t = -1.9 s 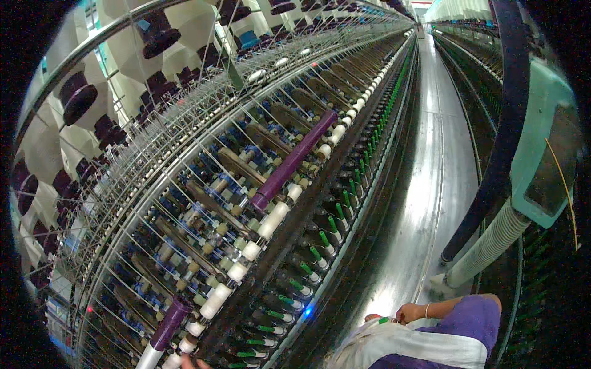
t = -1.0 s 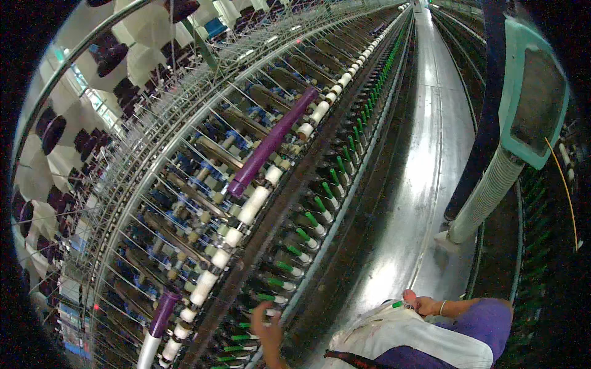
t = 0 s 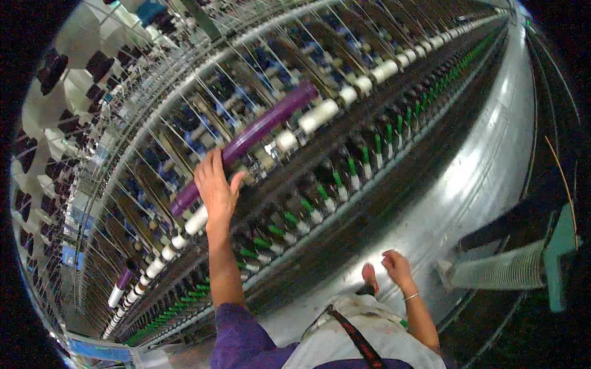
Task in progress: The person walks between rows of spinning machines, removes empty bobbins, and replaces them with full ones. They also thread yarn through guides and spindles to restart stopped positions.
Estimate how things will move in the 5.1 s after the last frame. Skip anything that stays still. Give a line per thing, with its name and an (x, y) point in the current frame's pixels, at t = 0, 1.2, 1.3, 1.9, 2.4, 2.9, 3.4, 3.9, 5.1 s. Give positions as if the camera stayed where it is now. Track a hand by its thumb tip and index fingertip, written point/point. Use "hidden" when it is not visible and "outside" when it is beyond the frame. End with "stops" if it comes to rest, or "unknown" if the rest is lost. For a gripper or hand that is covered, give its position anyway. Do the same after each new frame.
empty purple bobbin: (242, 144) (192, 197) (192, 197) (179, 211) stops
empty purple bobbin: hidden hidden hidden outside outside outside (258, 12) (375, 63) (314, 97)
small wad of white fibre: hidden hidden hidden hidden hidden hidden hidden (327, 78) outside
left hand: (239, 174)/(224, 151) (226, 172)/(217, 153) (253, 135)/(250, 116) (231, 33)/(218, 18) (236, 22)/(233, 19) (232, 13)/(217, 5) (239, 7)/(228, 14) (331, 65)/(303, 56) outside
right hand: (384, 264)/(385, 258) (356, 184)/(350, 183) (345, 140)/(339, 139) (213, 15)/(216, 10) (203, 24)/(214, 19) (192, 2)/outside (275, 72)/(269, 66) (407, 181)/(391, 158) (332, 74)/(327, 58)

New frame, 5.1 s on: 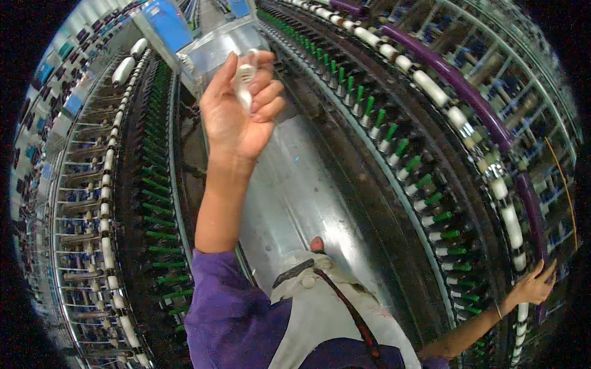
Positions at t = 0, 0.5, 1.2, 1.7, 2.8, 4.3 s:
empty purple bobbin: (535, 231) hidden hidden hidden (539, 263) (539, 263)
full white roving bobbin: (123, 71) (123, 71) (123, 71) (123, 71) (144, 83) (388, 335)
small wad of white fibre: (245, 83) (261, 134) hidden hidden hidden hidden
left hand: (234, 60)/(265, 59) (259, 127)/(263, 114) (258, 163)/(262, 163) (222, 126)/(223, 127) (159, 77)/(151, 88) (365, 290)/(367, 282)
right hand: (543, 251)/(554, 250) (272, 127)/(272, 128) (271, 104)/(271, 103) (190, 87)/(188, 87) (154, 74)/(156, 73) (307, 279)/(318, 301)

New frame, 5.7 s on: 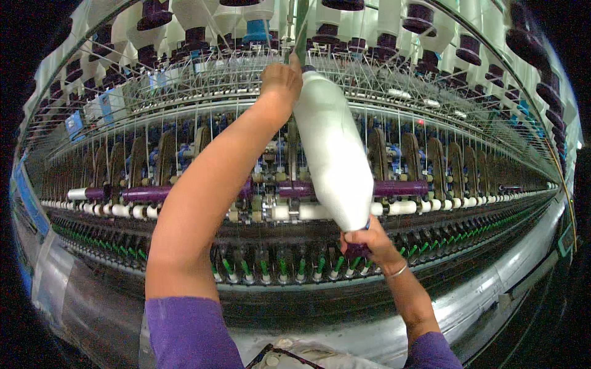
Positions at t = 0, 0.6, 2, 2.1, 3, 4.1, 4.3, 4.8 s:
full white roving bobbin: (334, 155) (307, 42) (330, 22) stops
left hand: (289, 81)/(292, 65) (303, 119)/(314, 94) (319, 11)/outside outside (304, 35)/(302, 31) (292, 77)/(291, 73) (296, 74)/(294, 71) (303, 83)/(300, 82)
right hand: (348, 236)/(343, 222) (312, 89)/(318, 79) (302, 38)/(311, 37) (304, 37)/(310, 37) (308, 34)/(307, 34) (314, 80)/(313, 74) (314, 102)/(311, 97) (303, 115)/(302, 113)

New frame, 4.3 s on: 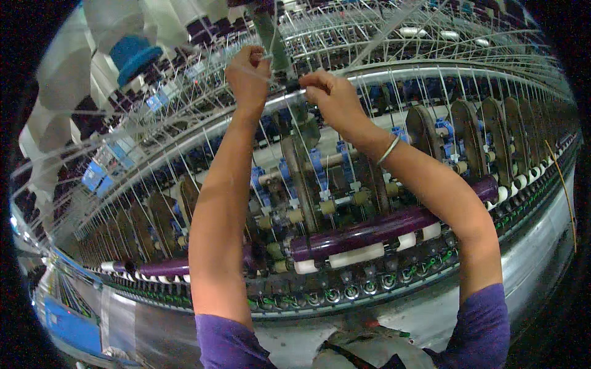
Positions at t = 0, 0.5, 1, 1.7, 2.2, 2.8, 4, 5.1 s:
left hand: (266, 57)/(261, 53) (284, 62)/(281, 62) (271, 61)/(267, 58) (274, 86)/(269, 73) (296, 150)/(313, 123) (317, 166)/(323, 159) (316, 165)/(316, 167) (319, 172)/(315, 171)
right hand: (307, 89)/(302, 82) (301, 110)/(299, 105) (304, 111)/(302, 106) (281, 93)/(281, 95) (335, 163)/(338, 160) (330, 170)/(330, 163) (369, 191)/(370, 189) (349, 269)/(349, 266)

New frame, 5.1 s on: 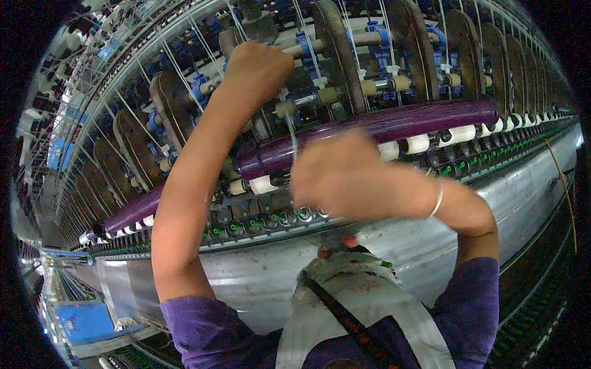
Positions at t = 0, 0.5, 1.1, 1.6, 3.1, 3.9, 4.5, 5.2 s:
purple bobbin with thin white roving layer: (90, 234) (90, 234) (90, 234) (90, 234) (96, 220) (178, 336) (187, 352) outside
left hand: (275, 70)/(270, 70) (271, 73)/(266, 71) (298, 75)/(300, 72) (280, 291)/(277, 280) (95, 226)/(86, 216) (160, 319)/(175, 319) (192, 359)/(200, 349) (207, 363)/(214, 357)
right hand: (317, 189)/(317, 184) (339, 252)/(342, 245) (364, 241)/(363, 239) (290, 305)/(277, 288) (259, 341)/(261, 340) (185, 349)/(183, 346) outside outside

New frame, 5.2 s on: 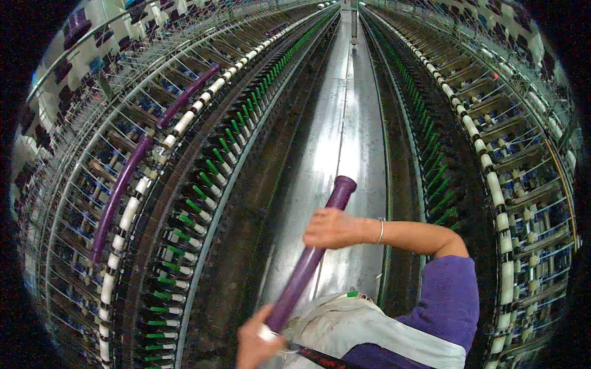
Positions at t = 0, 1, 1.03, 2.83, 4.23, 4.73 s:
purple bobbin with thin white roving layer: (308, 260) (218, 139) (220, 143) (102, 234) hidden hidden
wad of white roving: (268, 334) (164, 155) (167, 156) hidden hidden hidden
left hand: (278, 333)/(264, 306) (175, 151)/(169, 149) (176, 152)/(171, 150) (309, 305)/(303, 307) outside outside
right hand: (311, 251)/(304, 249) (254, 185)/(255, 177) (252, 179)/(253, 168) (120, 246)/(110, 248) outside outside

